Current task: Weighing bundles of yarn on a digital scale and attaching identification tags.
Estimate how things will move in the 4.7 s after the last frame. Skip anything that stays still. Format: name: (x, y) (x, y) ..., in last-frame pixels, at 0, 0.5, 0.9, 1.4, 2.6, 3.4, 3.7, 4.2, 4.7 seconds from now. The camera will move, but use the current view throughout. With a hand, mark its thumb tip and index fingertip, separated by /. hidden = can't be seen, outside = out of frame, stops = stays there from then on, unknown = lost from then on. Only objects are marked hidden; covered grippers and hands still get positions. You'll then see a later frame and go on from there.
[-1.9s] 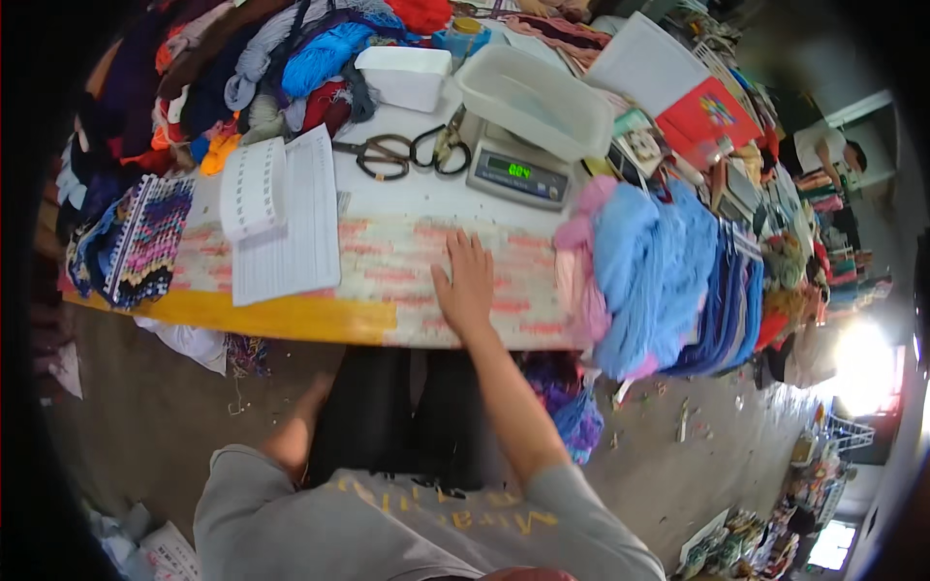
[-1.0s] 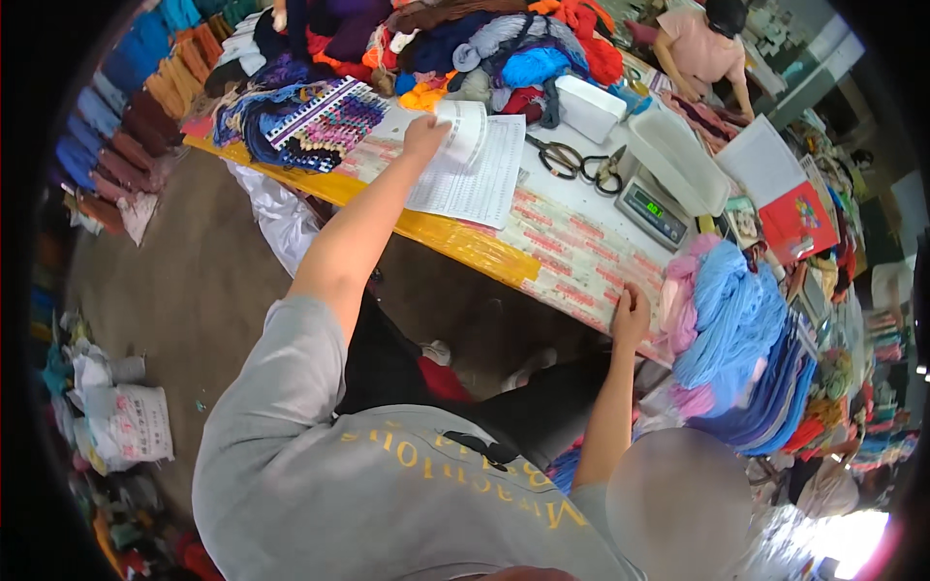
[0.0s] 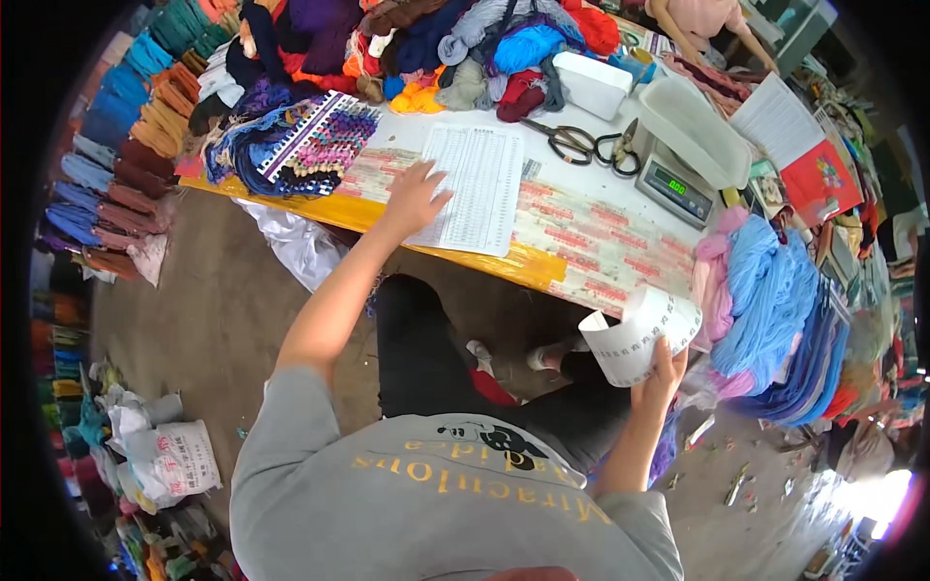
white numbered label sheet: (644, 334) (636, 372) (601, 295) (537, 288) (530, 284) (560, 354) (568, 351) (557, 367) (543, 379)
left hand: (448, 196)/(443, 173) (484, 139)/(490, 126) (526, 261)/(538, 271) (520, 258)/(533, 250) (504, 250)/(519, 224) (467, 315)/(490, 292) (529, 344)/(544, 317) (558, 360)/(568, 335) (559, 363)/(560, 353)
right hand: (661, 338)/(671, 316) (660, 378)/(676, 351) (618, 309)/(624, 282) (587, 316)/(572, 293) (577, 326)/(583, 301) (612, 336)/(613, 302) (607, 352)/(627, 315) (595, 364)/(599, 347) (583, 365)/(587, 353)

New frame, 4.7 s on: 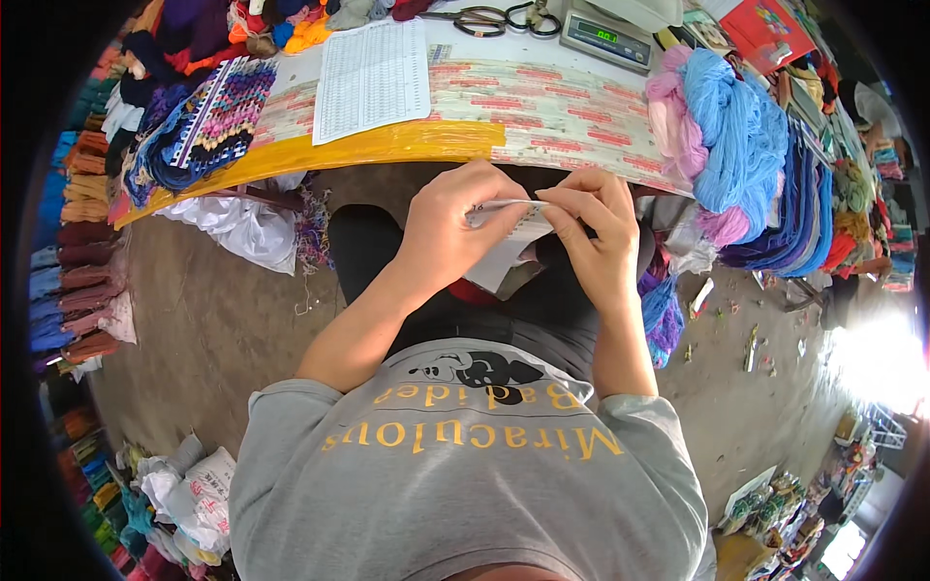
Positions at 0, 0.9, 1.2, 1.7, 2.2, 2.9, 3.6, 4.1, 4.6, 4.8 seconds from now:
white numbered label sheet: (509, 237) (503, 244) (505, 241) (477, 206) (494, 288) (455, 275) (401, 198) (481, 227) (449, 255) (466, 235)
label strip numbered 16: hidden hidden hidden hidden hidden (507, 282) (626, 123) (614, 112) stops
left hand: (521, 212)/(519, 200) (493, 215)/(488, 214) (484, 208)/(478, 209) (446, 171)/(436, 181) (502, 203)/(504, 227) (481, 204)/(468, 215) (378, 142)/(376, 157) (457, 177)/(450, 185) (478, 188)/(466, 196) (463, 155)/(464, 151)
right hand: (552, 210)/(552, 193) (553, 218)/(555, 218) (591, 190)/(576, 192) (532, 207)/(537, 181) (517, 236)/(511, 245) (530, 235)/(521, 242) (653, 115)/(653, 124) (531, 189)/(527, 188) (502, 231)/(495, 231) (502, 211)/(493, 207)

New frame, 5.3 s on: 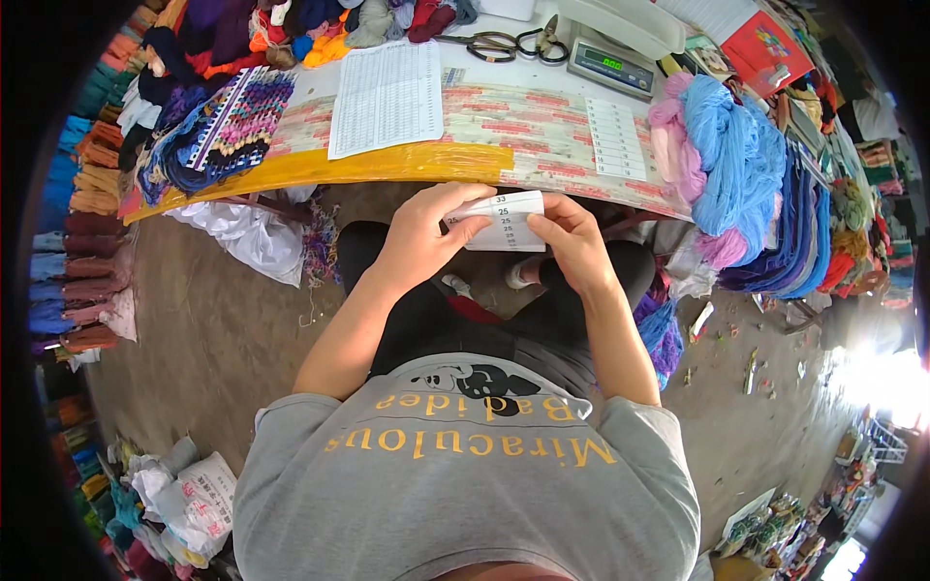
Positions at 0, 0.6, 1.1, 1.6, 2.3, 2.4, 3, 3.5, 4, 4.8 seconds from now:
white numbered label sheet: (501, 222) (505, 253) (519, 233) (483, 198) (487, 306) (472, 306) (425, 251) (433, 205) (521, 180) (623, 155)
label strip numbered 25: hidden hidden hidden hidden hidden hidden (563, 278) (622, 153) (624, 151) hidden
printed paper chart: (387, 97) (387, 97) (387, 97) (387, 97) (387, 97) (387, 97) (387, 97) (387, 97) (387, 97) (339, 107)
left hand: (488, 224)/(488, 193) (499, 225)/(501, 216) (482, 205)/(485, 197) (448, 174)/(444, 178) (519, 234)/(495, 254) (522, 238)/(498, 255) (420, 202)/(411, 212) (411, 169)/(408, 181) (424, 142)/(420, 133) (333, 135)/(324, 121)
right hand: (534, 218)/(525, 203) (520, 226)/(526, 220) (542, 221)/(545, 216) (536, 217)/(537, 196) (519, 249)/(515, 262) (519, 249)/(514, 261) (589, 245)/(587, 249) (642, 148)/(655, 142) (562, 183)/(556, 181) (639, 190)/(638, 181)

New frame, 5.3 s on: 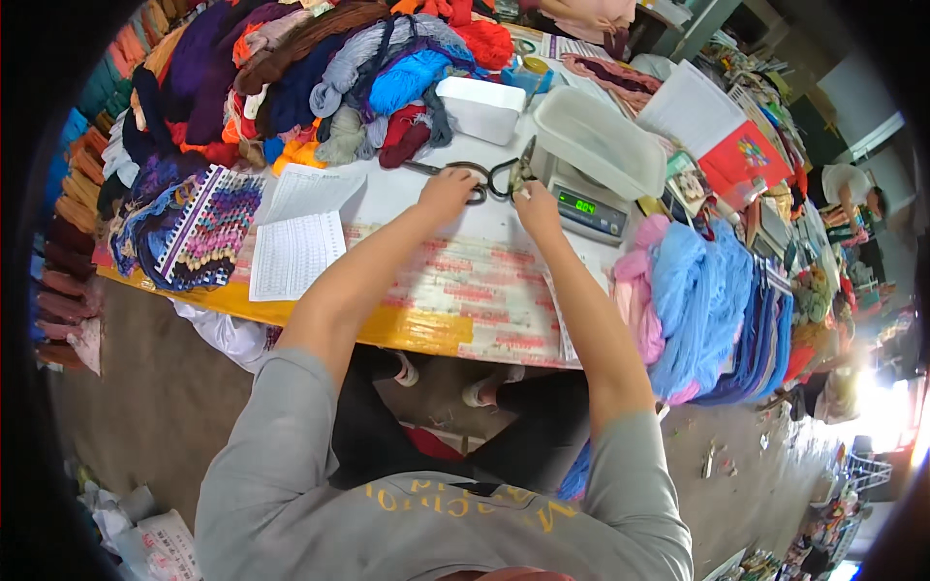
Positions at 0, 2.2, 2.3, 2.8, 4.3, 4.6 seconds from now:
printed paper chart: (301, 232) (301, 232) (301, 232) (301, 232) (311, 233) (347, 238)
large dark-handled scissors: (453, 177) (471, 144) (471, 144) hidden hidden hidden
short-bladed black loop scissors: (516, 174) (487, 164) (487, 164) hidden hidden hidden
grey digital scale: (587, 206) (574, 215) (570, 216) (496, 277) (466, 299) (466, 299)
translucent plastic tub: (600, 142) (592, 145) (588, 147) (514, 178) (478, 212) (478, 212)
left hand: (467, 195)/(474, 182) (530, 181)/(532, 179) (537, 186)/(538, 181) (449, 247)/(448, 226) (336, 233)/(325, 213) (385, 253)/(369, 223)
right hand: (514, 193)/(526, 188) (603, 210)/(601, 209) (610, 217)/(610, 214) (558, 261)/(561, 253) (571, 285)/(584, 261) (584, 313)/(593, 292)

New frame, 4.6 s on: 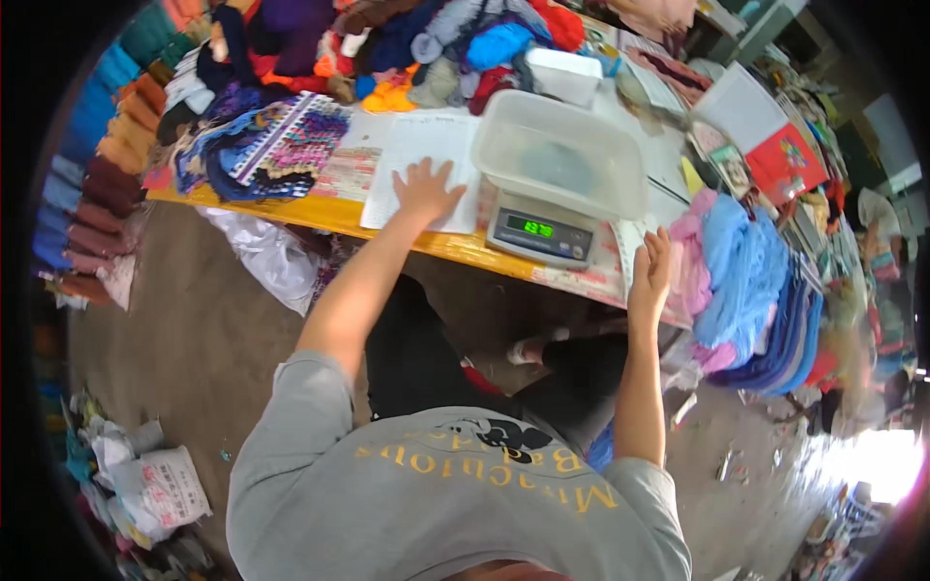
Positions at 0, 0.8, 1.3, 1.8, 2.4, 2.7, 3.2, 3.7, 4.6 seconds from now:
white numbered label sheet: (629, 257) (643, 266) (644, 288) (510, 341) (479, 331) (469, 323) (433, 294) (433, 273) (432, 272)
left hand: (460, 188)/(446, 162) (441, 190)/(438, 167) (524, 291)/(533, 279) (469, 325)/(477, 295) (442, 329)/(446, 304) (431, 315)/(432, 311) (394, 278)/(394, 277) (394, 253)/(393, 247) (392, 242)/(382, 251)
right hand: (642, 250)/(650, 235) (637, 293)/(666, 281) (658, 311)/(675, 298) (564, 338)/(574, 312) (518, 343)/(518, 327) (512, 329)/(514, 325) (471, 293)/(470, 290) (474, 272)/(472, 273) (471, 261)/(476, 290)

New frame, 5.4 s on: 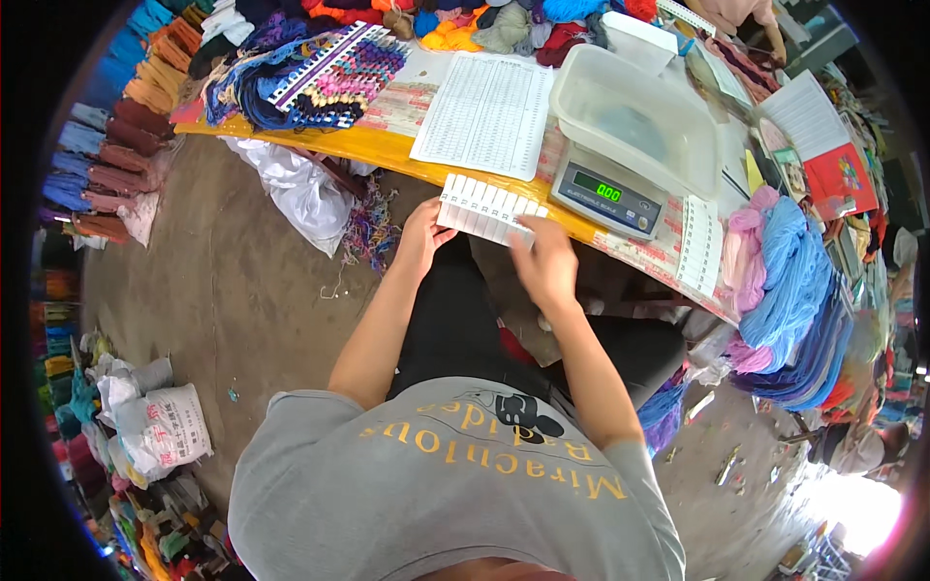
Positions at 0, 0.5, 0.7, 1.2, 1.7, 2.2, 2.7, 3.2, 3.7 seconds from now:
white numbered label sheet: (488, 212) (465, 214) (469, 222) (487, 276) (530, 292) (558, 258) (559, 253) (561, 247) (561, 268)
left hand: (436, 203)/(447, 199) (460, 223)/(467, 229) (465, 223)/(473, 229) (492, 292)/(502, 263) (523, 279)/(526, 260) (554, 239)/(547, 251) (556, 220)/(558, 236) (563, 247)/(568, 253) (554, 277)/(559, 281)
right hand: (517, 236)/(525, 223) (495, 233)/(497, 199) (512, 233)/(514, 203) (519, 291)/(520, 268) (584, 312)/(585, 296) (623, 274)/(616, 282) (630, 260)/(616, 275) (590, 268)/(596, 246) (621, 282)/(631, 254)

